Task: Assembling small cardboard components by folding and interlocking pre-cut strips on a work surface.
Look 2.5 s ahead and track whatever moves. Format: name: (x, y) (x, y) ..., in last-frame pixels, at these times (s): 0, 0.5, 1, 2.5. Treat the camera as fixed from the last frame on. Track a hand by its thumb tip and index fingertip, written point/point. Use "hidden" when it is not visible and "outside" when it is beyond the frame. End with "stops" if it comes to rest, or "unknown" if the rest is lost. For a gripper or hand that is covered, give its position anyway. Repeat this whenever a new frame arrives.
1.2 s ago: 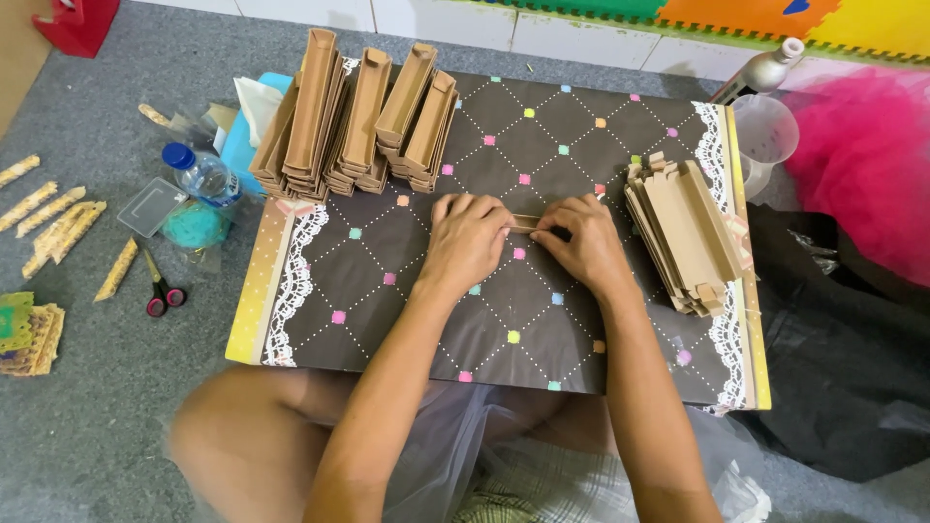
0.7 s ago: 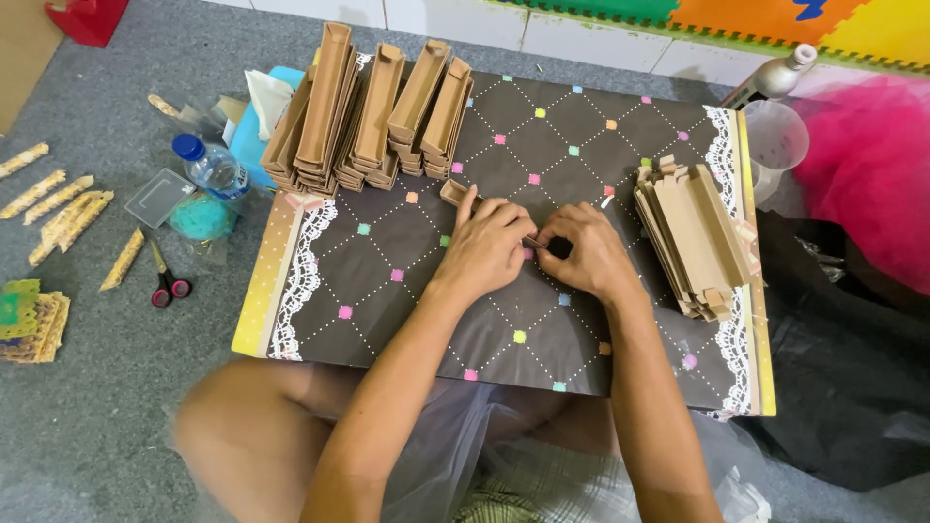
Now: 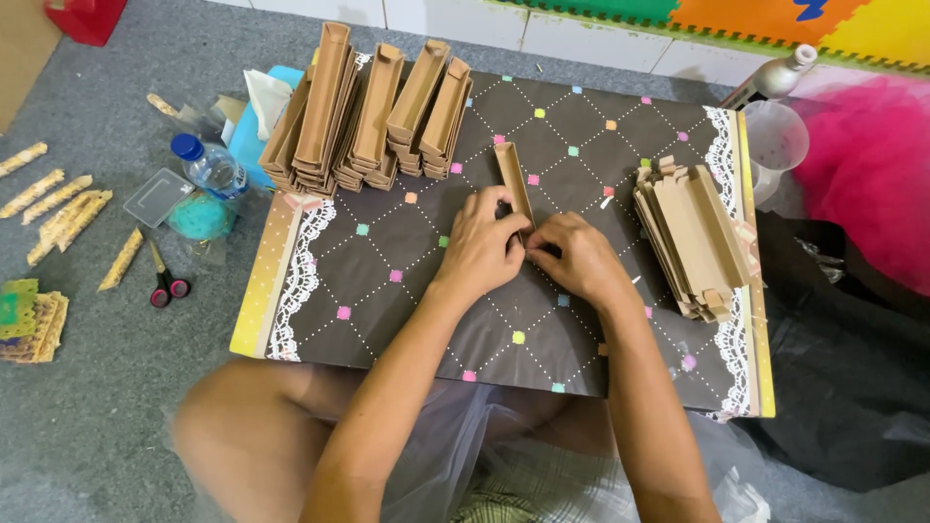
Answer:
narrow folded brown cardboard tray: (514, 189) (557, 198) (535, 221) (494, 236)
left hand: (515, 243)/(520, 231) (516, 244)/(513, 235) (513, 238)/(514, 230) (443, 241)/(456, 234)
right hand: (529, 257)/(528, 248) (535, 248)/(533, 224) (538, 237)/(540, 231) (534, 244)/(532, 241)

